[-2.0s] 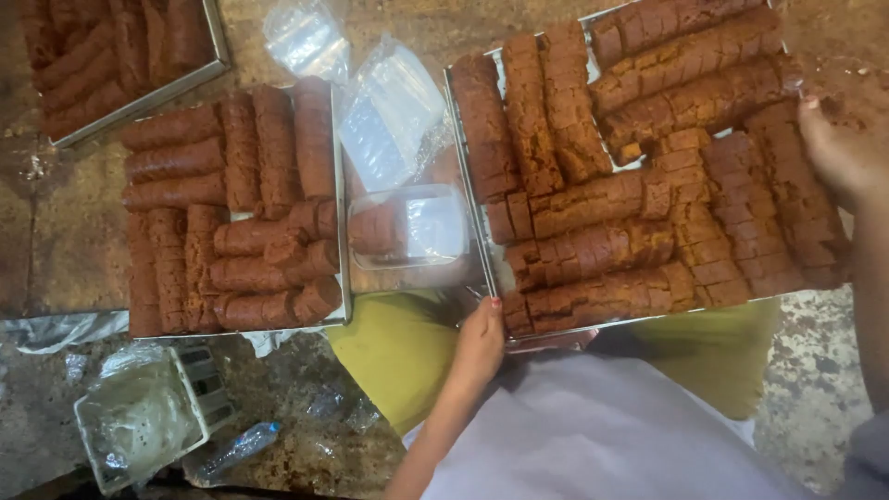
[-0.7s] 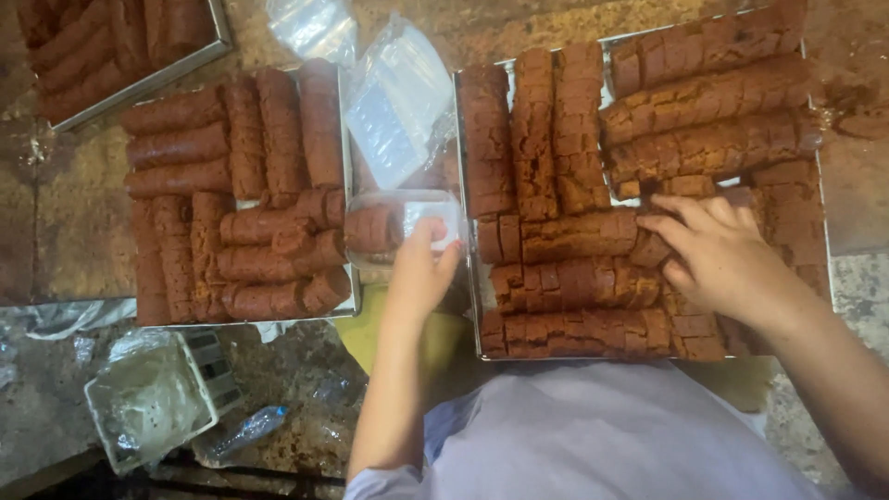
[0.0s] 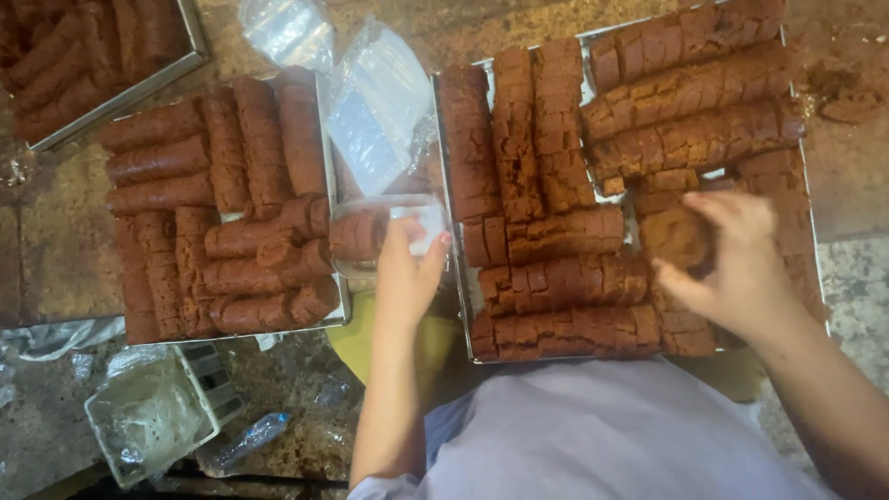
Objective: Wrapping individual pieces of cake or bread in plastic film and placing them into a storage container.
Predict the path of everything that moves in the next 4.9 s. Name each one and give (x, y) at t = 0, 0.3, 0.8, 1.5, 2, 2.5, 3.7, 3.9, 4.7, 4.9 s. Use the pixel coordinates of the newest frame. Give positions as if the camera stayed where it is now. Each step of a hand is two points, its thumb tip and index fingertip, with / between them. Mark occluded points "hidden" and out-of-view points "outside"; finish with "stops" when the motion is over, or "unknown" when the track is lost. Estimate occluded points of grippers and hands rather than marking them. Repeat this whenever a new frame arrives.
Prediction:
brown cake slice: (676, 237) (698, 233) (738, 196) (611, 266) (672, 276) hidden hidden hidden hidden hidden
brown cake slice: (611, 226) (611, 226) (611, 226) (611, 226) (611, 226) (611, 226) (623, 268) (653, 205) hidden hidden
clear plastic wrapper: (414, 229) (419, 232) (430, 243) (573, 239) (632, 250) hidden hidden hidden hidden hidden
clear plastic wrapper: hidden hidden hidden hidden hidden (420, 231) (580, 242) (625, 213) hidden hidden
left hand: (442, 235)/(425, 232) (436, 229)/(427, 233) (430, 246)/(441, 231) (590, 283)/(608, 235) (632, 311)/(682, 304) (437, 249)/(438, 239) (570, 297)/(589, 270) (512, 274)/(532, 250) (406, 260)/(413, 251) (422, 246)/(424, 226)
right hand: (659, 269)/(685, 200) (699, 270)/(699, 192) (765, 181)/(768, 177) (613, 300)/(609, 277) (641, 255)/(648, 259) (649, 207)/(641, 188) (596, 278)/(606, 228) (653, 222)/(687, 139) (643, 207)/(625, 203) (626, 246)/(599, 222)

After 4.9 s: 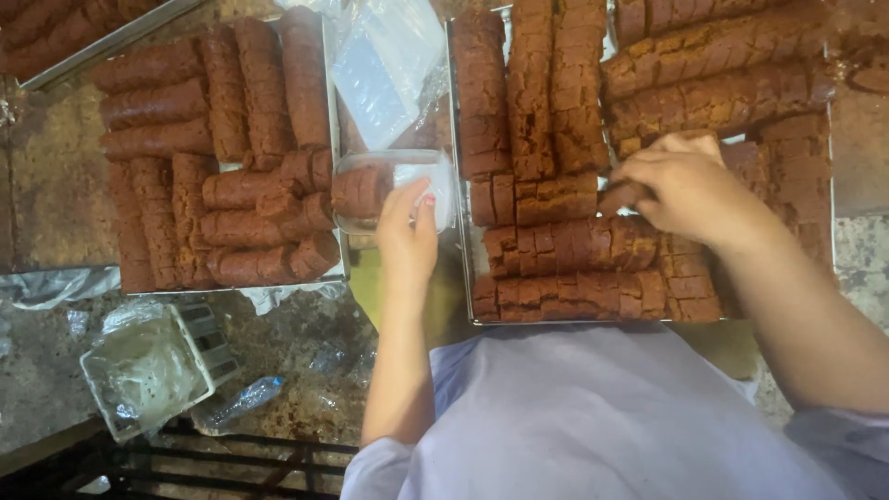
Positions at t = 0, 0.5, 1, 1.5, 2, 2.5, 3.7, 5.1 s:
brown cake slice: (621, 196) (572, 214) (601, 218) hidden hidden hidden hidden hidden
brown cake slice: (586, 194) (586, 194) (586, 194) (586, 194) (615, 177) (555, 219) (621, 234) hidden
clear plastic wrapper: (421, 192) (557, 193) (556, 166) hidden hidden hidden hidden hidden
clear plastic wrapper: hidden hidden hidden (419, 189) (416, 205) (536, 188) (609, 212) hidden
left hand: (425, 201)/(427, 181) (549, 242)/(572, 175) (558, 230)/(584, 194) (441, 207)/(431, 186) (413, 211)/(413, 207) (529, 231)/(546, 183) (646, 315)/(652, 296) (425, 197)/(415, 194)
right hand: (632, 211)/(607, 186) (579, 255)/(601, 232) (581, 236)/(611, 151) (680, 153)/(750, 42) (627, 181)/(622, 161) (564, 254)/(563, 241) (610, 205)/(648, 143) (552, 224)/(568, 177)

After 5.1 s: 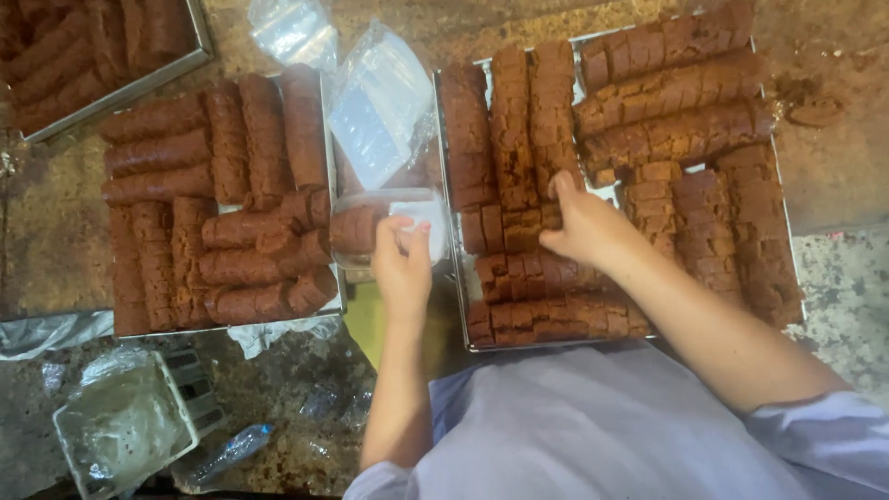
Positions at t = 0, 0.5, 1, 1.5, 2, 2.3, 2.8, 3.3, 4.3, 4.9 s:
brown cake slice: (553, 219) (562, 212) (541, 239) (574, 234) hidden hidden hidden hidden hidden hidden
brown cake slice: hidden hidden hidden hidden (534, 226) (541, 224) (538, 225) (543, 249) hidden hidden
brown cake slice: hidden hidden hidden hidden hidden (519, 229) (519, 229) (538, 220) (574, 202) (735, 170)
clear plastic wrapper: (414, 225) (411, 239) (524, 229) (555, 226) hidden hidden hidden hidden hidden hidden
clear plastic wrapper: hidden hidden hidden hidden (413, 220) (414, 236) (469, 258) (532, 220) hidden hidden
clear plastic wrapper: hidden hidden hidden hidden hidden hidden hidden hidden (416, 221) (428, 239)
left hand: (421, 228)/(411, 226) (425, 242)/(420, 227) (529, 275)/(538, 215) (554, 276)/(567, 253) (438, 239)/(440, 242) (430, 244)/(423, 241) (459, 253)/(484, 235) (537, 271)/(549, 218) (450, 238)/(437, 243) (443, 252)/(451, 242)
right hand: (540, 249)/(552, 205) (559, 238)/(557, 189) (549, 264)/(577, 228) (559, 254)/(566, 197) (552, 227)/(570, 214) (538, 245)/(555, 209) (536, 249)/(533, 214) (559, 285)/(561, 263) (580, 226)/(585, 195) (763, 152)/(751, 146)

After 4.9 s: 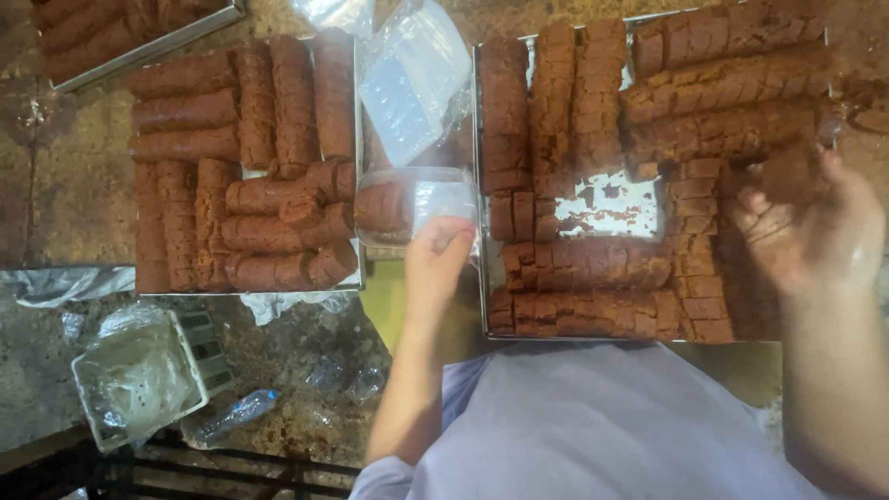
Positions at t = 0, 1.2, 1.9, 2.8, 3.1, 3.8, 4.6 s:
brown cake slice: (788, 174) (588, 244) (653, 162) hidden hidden hidden hidden
brown cake slice: (545, 217) (545, 217) (545, 217) (625, 171) (558, 232) (637, 134) hidden
brown cake slice: (524, 215) (524, 215) (524, 215) (524, 215) (524, 215) (524, 215) (545, 207)
clear plastic wrapper: (451, 222) (578, 221) (656, 131) hidden hidden hidden hidden
clear plastic wrapper: hidden hidden hidden (466, 215) (535, 212) (631, 134) hidden
left hand: (467, 236)/(475, 227) (575, 260)/(587, 205) (477, 228)/(491, 208) (481, 237)/(483, 231) (543, 254)/(565, 200) (471, 217)/(477, 197) (506, 250)/(511, 214)
right hand: (821, 157)/(809, 150) (611, 267)/(598, 235) (663, 202)/(679, 132) (639, 194)/(658, 145) (569, 265)/(577, 247) (656, 163)/(649, 125) (542, 242)/(563, 159)

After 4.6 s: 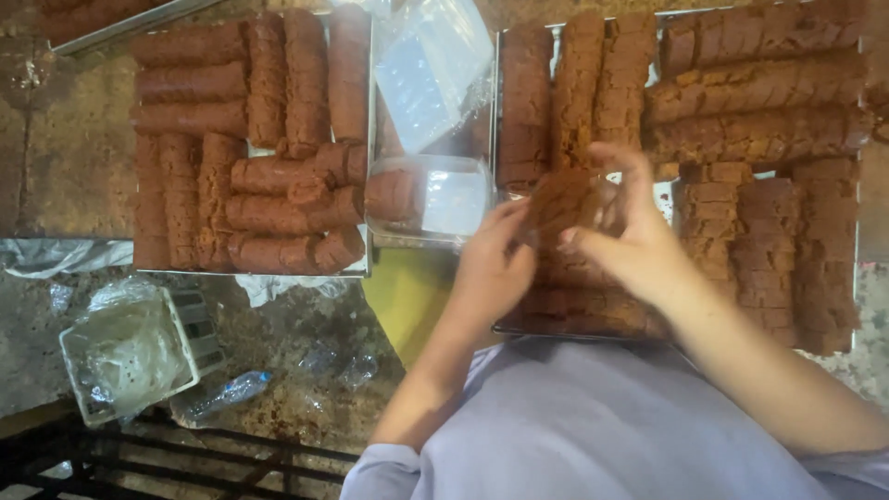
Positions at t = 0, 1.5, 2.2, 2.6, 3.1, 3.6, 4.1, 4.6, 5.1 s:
brown cake slice: hidden (604, 229) (617, 246) hidden hidden hidden hidden hidden hidden
clear plastic wrapper: hidden (580, 205) (613, 246) hidden hidden hidden hidden hidden hidden
left hand: (524, 247)/(531, 210) (575, 258)/(587, 204) (630, 313)/(665, 288) (499, 316)/(510, 289) (413, 319)/(389, 295) (390, 312)/(384, 306) (384, 312)/(380, 305) (380, 316)/(372, 310) (378, 321)/(372, 313)
right hand: (563, 241)/(591, 156) (599, 252)/(614, 187) (607, 247)/(607, 221) (729, 230)/(794, 172) (773, 251)/outside (839, 239)/outside (821, 245)/outside (801, 248)/outside (778, 241)/(879, 201)

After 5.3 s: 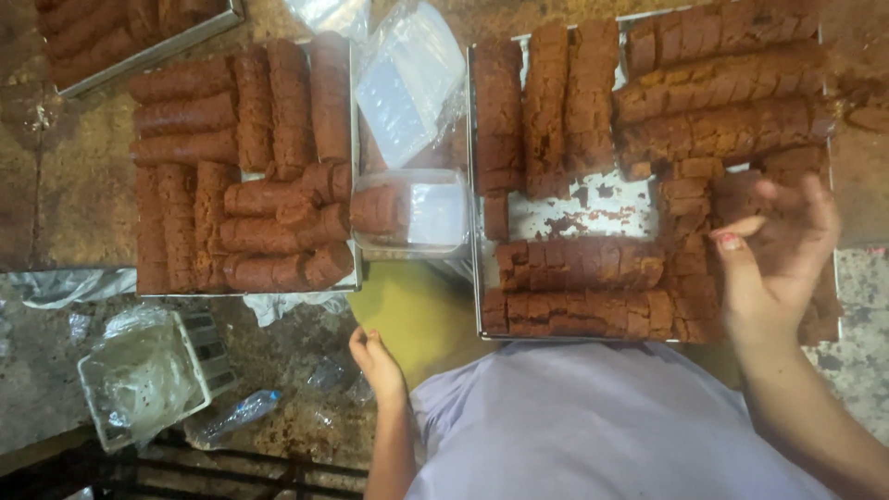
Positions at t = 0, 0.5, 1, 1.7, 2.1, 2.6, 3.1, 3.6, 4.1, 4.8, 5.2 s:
clear plastic tub of wrappers: (410, 211) (410, 211) (410, 211) (410, 211) (410, 211) (410, 211) (410, 211) (411, 226) (403, 228) stops
brown cake slice: (496, 217) (496, 217) (496, 217) (490, 214) (542, 216) (585, 259) (579, 256) (581, 256) (538, 254) (581, 211) hidden
clear plastic wrapper: hidden hidden hidden hidden hidden (434, 217) (431, 213) (438, 231) (524, 227) (568, 214) hidden
left hand: (372, 337)/(364, 329) (367, 347)/(361, 336) (364, 354)/(360, 339) (346, 296)/(375, 295) (351, 294)/(377, 312) (433, 245)/(426, 251) (431, 222)/(434, 211) (448, 238)/(461, 238) (517, 276)/(529, 214) (512, 268)/(535, 258) (470, 233)/(462, 231)
right hand: (723, 233)/(806, 183) (716, 222)/(787, 174) (709, 233)/(769, 182) (520, 244)/(487, 235) (536, 239)/(539, 213) (576, 281)/(566, 237) (579, 274)/(582, 225) (574, 284)/(572, 235) (543, 285)/(553, 267) (602, 210)/(583, 224) (510, 294)/(506, 248)

